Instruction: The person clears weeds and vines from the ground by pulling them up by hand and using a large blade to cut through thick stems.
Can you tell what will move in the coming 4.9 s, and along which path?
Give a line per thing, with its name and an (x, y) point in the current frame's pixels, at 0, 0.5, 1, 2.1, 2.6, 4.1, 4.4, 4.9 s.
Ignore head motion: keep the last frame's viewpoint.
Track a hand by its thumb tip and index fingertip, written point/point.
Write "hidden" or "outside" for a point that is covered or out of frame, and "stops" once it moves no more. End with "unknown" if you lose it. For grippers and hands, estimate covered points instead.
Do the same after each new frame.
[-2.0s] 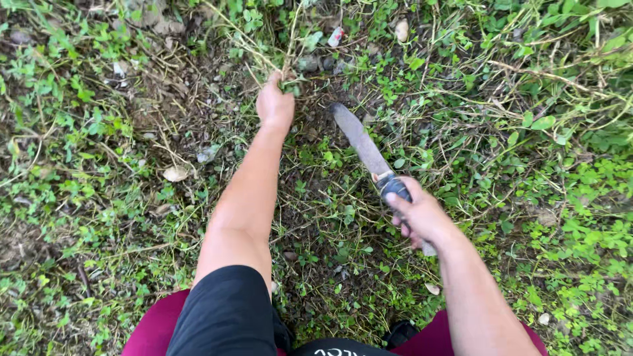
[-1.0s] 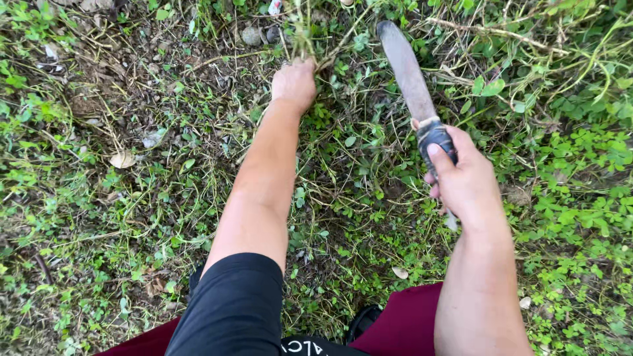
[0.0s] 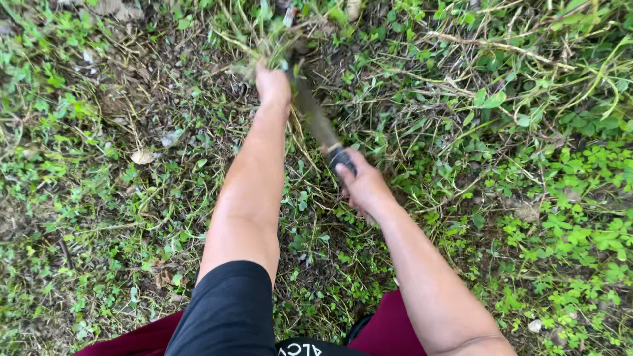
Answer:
machete with black wrapped handle: (323, 132) (368, 98) (320, 134) (319, 162) (299, 145) (204, 86) (257, 72) (261, 80)
bunch of green weeds and vines: (267, 51) (256, 65) (192, 87) (257, 71) (205, 26) outside outside outside
left hand: (271, 75)/(258, 58) (267, 79)/(244, 67) (225, 93)/(210, 79) (270, 86)/(253, 75) (221, 24)/(197, 10) outside outside (212, 6)/outside
right hand: (343, 162)/(348, 144) (370, 138)/(376, 121) (339, 168)/(342, 152) (338, 190)/(338, 177) (325, 178)/(322, 165) (222, 118)/(235, 114) (251, 104)/(264, 109) (262, 112)/(271, 115)

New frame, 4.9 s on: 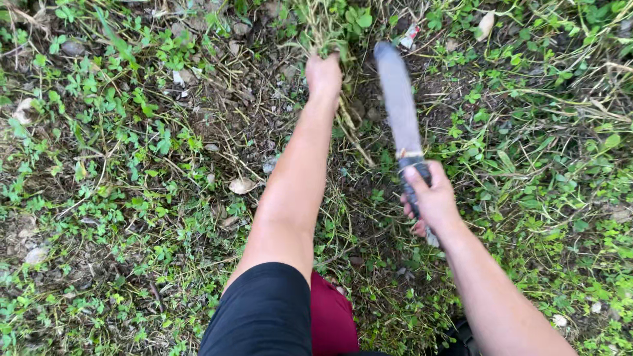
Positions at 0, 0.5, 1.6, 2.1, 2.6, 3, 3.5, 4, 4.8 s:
machete with black wrapped handle: (405, 133) (327, 182) (371, 161) (339, 196) (337, 183) (291, 232) (330, 198) (303, 216) (274, 204)
bunch of green weeds and vines: (323, 42) (138, 67) (193, 99) (230, 121) (116, 144) (193, 131) (179, 126) (199, 121) (146, 130)
left hand: (337, 53)/(325, 43) (162, 71)/(155, 61) (211, 122)/(194, 110) (227, 145)/(229, 134) (139, 164)/(125, 158) (216, 145)/(195, 140) (198, 141)/(195, 137) (220, 142)/(207, 139) (170, 143)/(159, 138)
right hand: (408, 168)/(413, 169) (355, 214)/(357, 207) (376, 202)/(381, 195) (355, 228)/(358, 214) (350, 222)/(354, 211) (313, 259)/(314, 244) (355, 228)/(355, 216) (328, 242)/(330, 230) (300, 238)/(302, 224)

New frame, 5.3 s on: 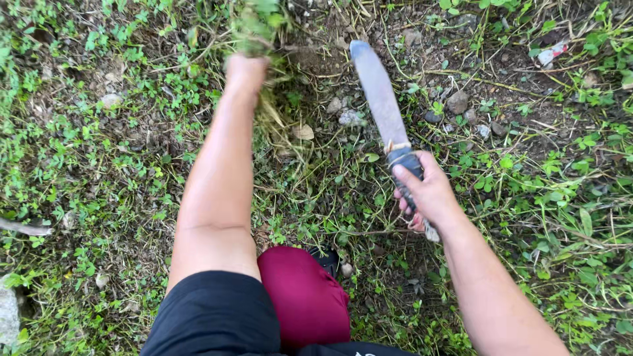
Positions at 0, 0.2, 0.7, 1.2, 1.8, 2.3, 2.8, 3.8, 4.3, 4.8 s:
machete with black wrapped handle: (392, 131) (388, 82) (327, 95) (391, 165) (478, 198) (576, 221) (576, 207) (465, 198) outside outside
bunch of green weeds and vines: (254, 42) (231, 41) (175, 46) (303, 35) (426, 74) (471, 143) (382, 105) (463, 130) (500, 142) (385, 92)
left hand: (267, 62)/(265, 57) (239, 59)/(240, 59) (188, 60)/(187, 54) (319, 58)/(311, 27) (406, 97)/(416, 80) (456, 178)/(468, 161) (390, 124)/(385, 106) (382, 51)/(373, 42) (490, 168)/(490, 147) (406, 87)/(402, 84)
right hand: (394, 169)/(400, 161) (378, 123)/(386, 117) (337, 144)/(343, 131) (405, 205)/(408, 192) (494, 234)/(495, 230) (570, 259)/(574, 253) (570, 244)/(573, 237) (479, 237)/(478, 227) (631, 241)/outside (632, 247)/(632, 241)

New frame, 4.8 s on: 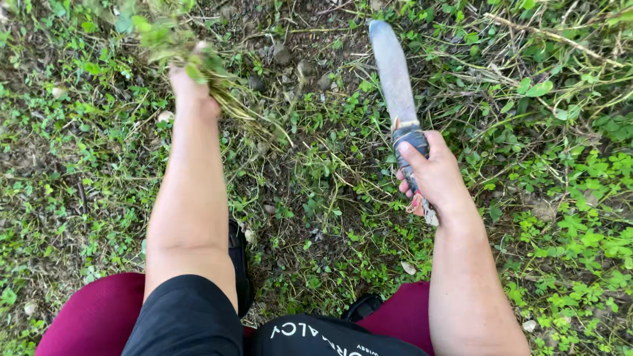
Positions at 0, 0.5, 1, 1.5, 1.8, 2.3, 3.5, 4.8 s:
machete with black wrapped handle: (402, 111) (401, 118) (422, 104) (406, 110) (413, 112) (410, 106) (347, 86) (255, 97)
bunch of green weeds and vines: (190, 59) (344, 45) (272, 47) outside (361, 10) outside (256, 35) (129, 8)
left hand: (207, 50)/(207, 49) (341, 69)/(339, 60) (285, 51)/(275, 50) (320, 31)/(317, 11) (352, 28)/(358, 8) (353, 23)/(353, 9) (255, 46)/(244, 38) (116, 5)/outside
right hand: (400, 143)/(407, 139) (404, 151)/(415, 147) (409, 143)/(417, 140) (415, 158)/(423, 130) (422, 157)/(427, 128) (416, 156)/(427, 130) (364, 138)/(369, 119) (265, 131)/(272, 124)

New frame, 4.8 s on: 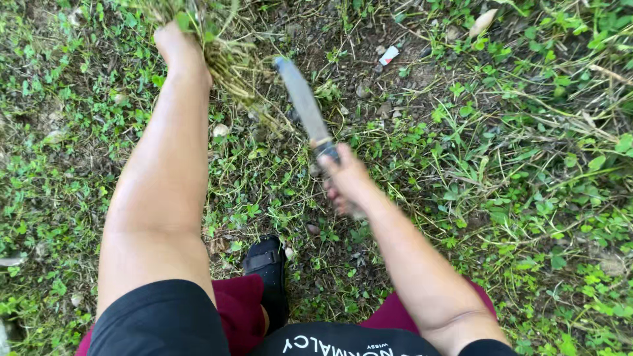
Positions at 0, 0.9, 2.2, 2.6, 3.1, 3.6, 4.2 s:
machete with black wrapped handle: (315, 129) (267, 171) (487, 135) (478, 123) (511, 146) (607, 163) outside
bunch of green weeds and vines: (206, 38) (190, 35) (435, 24) (364, 30) (379, 23) outside (436, 94)
left hand: (196, 35)/(188, 23) (159, 42)/(158, 24) (413, 39)/(427, 25) (372, 41)/(370, 46) (391, 43)/(384, 35) (538, 49)/(558, 3) (408, 112)/(414, 95)
right hand: (323, 163)/(328, 155) (295, 187)/(299, 176) (520, 176)/(512, 154) (510, 157)/(504, 156) (541, 188)/(535, 164) (625, 208)/(619, 182) outside

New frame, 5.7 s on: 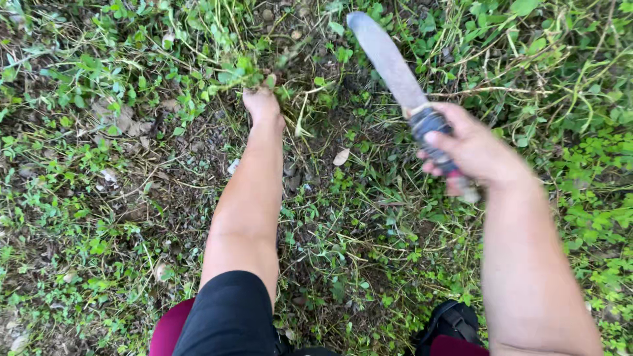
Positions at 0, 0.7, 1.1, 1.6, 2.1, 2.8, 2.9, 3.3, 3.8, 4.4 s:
machete with black wrapped handle: (408, 96) (347, 100) (352, 100) (307, 145) (318, 126) (357, 104) (363, 105) (352, 108) (303, 136) (396, 175)
bunch of green weeds and vines: (257, 77) (219, 88) (230, 121) (205, 83) (175, 102) (301, 114) (310, 112) (204, 127) (110, 129) (340, 74)
left hand: (272, 77)/(265, 71) (237, 90)/(232, 88) (241, 116)/(237, 118) (226, 94)/(217, 89) (192, 99)/(190, 100) (313, 142)/(303, 115) (314, 139)/(309, 117) (204, 157)/(196, 138) (118, 151)/(101, 129) (349, 93)/(348, 77)
right hand: (424, 137)/(418, 115) (348, 145)/(354, 131) (351, 140)/(357, 128) (317, 181)/(323, 169) (316, 170)/(324, 160) (358, 134)/(367, 126) (364, 136)/(372, 129) (358, 141)/(365, 133) (322, 171)/(325, 152) (434, 207)/(432, 185)

